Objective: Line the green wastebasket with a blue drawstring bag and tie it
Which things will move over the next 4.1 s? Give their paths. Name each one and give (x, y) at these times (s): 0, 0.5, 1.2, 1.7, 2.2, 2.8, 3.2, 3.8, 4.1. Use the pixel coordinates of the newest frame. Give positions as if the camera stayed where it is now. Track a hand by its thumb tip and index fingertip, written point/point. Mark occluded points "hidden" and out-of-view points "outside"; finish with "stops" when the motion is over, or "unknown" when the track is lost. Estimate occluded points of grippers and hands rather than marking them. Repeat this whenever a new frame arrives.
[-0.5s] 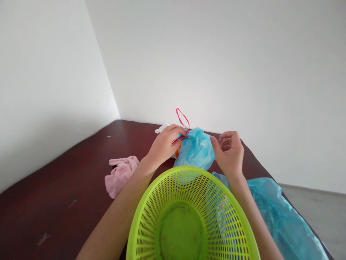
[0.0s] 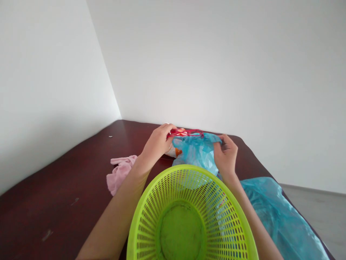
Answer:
blue drawstring bag: (197, 152) (195, 152) (190, 155) (192, 152) (190, 151) (194, 153) (193, 151) (190, 151) (189, 143)
left hand: (177, 133)/(178, 133) (181, 142)/(182, 134) (194, 151)/(190, 148) (191, 135)/(187, 136) (172, 125)/(173, 127) (181, 150)/(181, 145) (167, 126)/(166, 125) (168, 139)/(165, 136) (160, 132)/(160, 117)
right hand: (214, 140)/(212, 145) (209, 136)/(206, 143) (191, 149)/(195, 135) (193, 143)/(197, 142) (201, 144)/(203, 147) (205, 142)/(211, 143) (218, 138)/(223, 141) (232, 134)/(233, 137) (234, 133)/(238, 137)

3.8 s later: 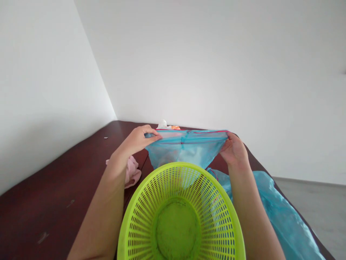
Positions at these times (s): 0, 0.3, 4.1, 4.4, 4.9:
blue drawstring bag: (184, 149) (182, 141) hidden hidden (197, 160)
white and orange plastic bag: hidden hidden (193, 151) (204, 134) (213, 127)
left hand: (161, 138)/(158, 135) (154, 132)/(153, 116) unknown
right hand: (224, 131)/(225, 134) (225, 130)/(229, 133) (200, 156)/(195, 152) (207, 141)/(208, 136) (210, 134)/(212, 130)

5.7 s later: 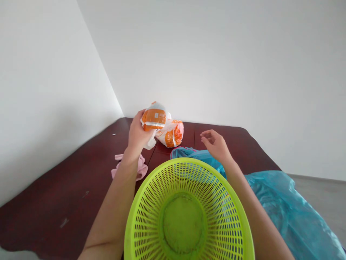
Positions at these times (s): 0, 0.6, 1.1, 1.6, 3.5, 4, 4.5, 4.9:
blue drawstring bag: (197, 155) (196, 155) (199, 145) (205, 139) outside (284, 198) (269, 206) (269, 206)
white and orange plastic bag: (154, 120) (160, 148) (149, 151) stops
left hand: (158, 127)/(151, 114) (163, 157)/(155, 135) (193, 134)/(193, 143) (214, 139)/(210, 131) (305, 118)/(294, 131) (234, 156)/(237, 156) (148, 135)/(155, 136) (108, 202)/(112, 196)
right hand: (201, 140)/(201, 136) (215, 161)/(211, 157) (211, 144)/(207, 136) (215, 138)/(215, 139) unknown

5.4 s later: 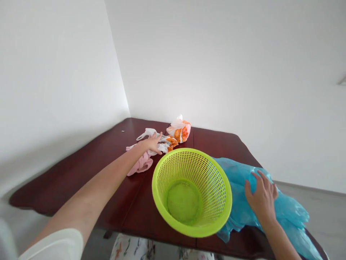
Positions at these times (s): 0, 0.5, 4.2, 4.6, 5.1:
white and orange plastic bag with pastel contents: (180, 130) (180, 130) (180, 130) (183, 129) (175, 124)
white and orange plastic bag: (162, 142) (174, 142) (185, 146) (190, 142) (190, 146)
left hand: (162, 156)/(162, 133) (176, 147)/(174, 146) (183, 136)/(186, 140) (185, 138)/(182, 127) (171, 125)/(171, 125)
right hand: (247, 180)/(251, 171) (229, 156)/(232, 149) (182, 147)/(182, 145) (184, 143)/(190, 139) (184, 133)/(193, 120)

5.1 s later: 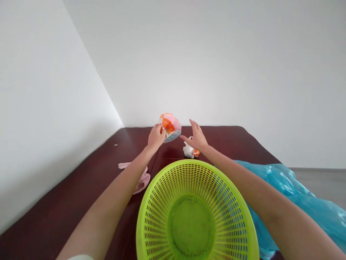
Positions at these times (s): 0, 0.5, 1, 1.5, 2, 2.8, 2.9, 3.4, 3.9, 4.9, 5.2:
blue drawstring bag: (276, 188) (276, 188) (276, 188) (276, 188) (276, 188) (276, 188) (276, 188) (281, 197) (257, 169) (227, 146) (227, 146)
white and orange plastic bag with pastel contents: (170, 127) (167, 130) (167, 136) (170, 136) (167, 135) (166, 149) stops
left hand: (165, 130)/(166, 130) (161, 123)/(163, 125) (168, 126)/(165, 124) (169, 128)/(166, 129) (167, 126)/(168, 126) (169, 157)/(171, 149) (167, 155)/(170, 149) (139, 172)/(142, 167) (134, 197)/(136, 194) (134, 201)/(138, 201) (134, 201)/(138, 201)
right hand: (181, 137)/(189, 120) (165, 135)/(167, 131) (167, 149)/(169, 114) (173, 142)/(168, 128) (166, 142)/(170, 123) (274, 166)/(263, 158) (299, 192)/(296, 174) (269, 210)/(265, 209) (259, 140)/(256, 135) unknown

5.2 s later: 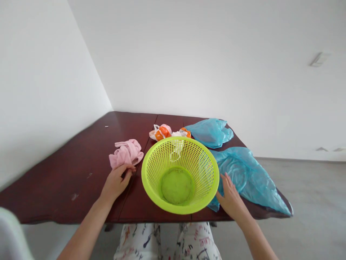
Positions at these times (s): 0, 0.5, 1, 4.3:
blue drawstring bag: (246, 178) (275, 204) hidden hidden
left hand: (131, 170)/(134, 171) (124, 170)/(126, 169) (180, 251)/(186, 250) (213, 241)/(219, 238)
right hand: (216, 185)/(221, 174) (227, 192)/(228, 194) (243, 210)/(251, 215) unknown

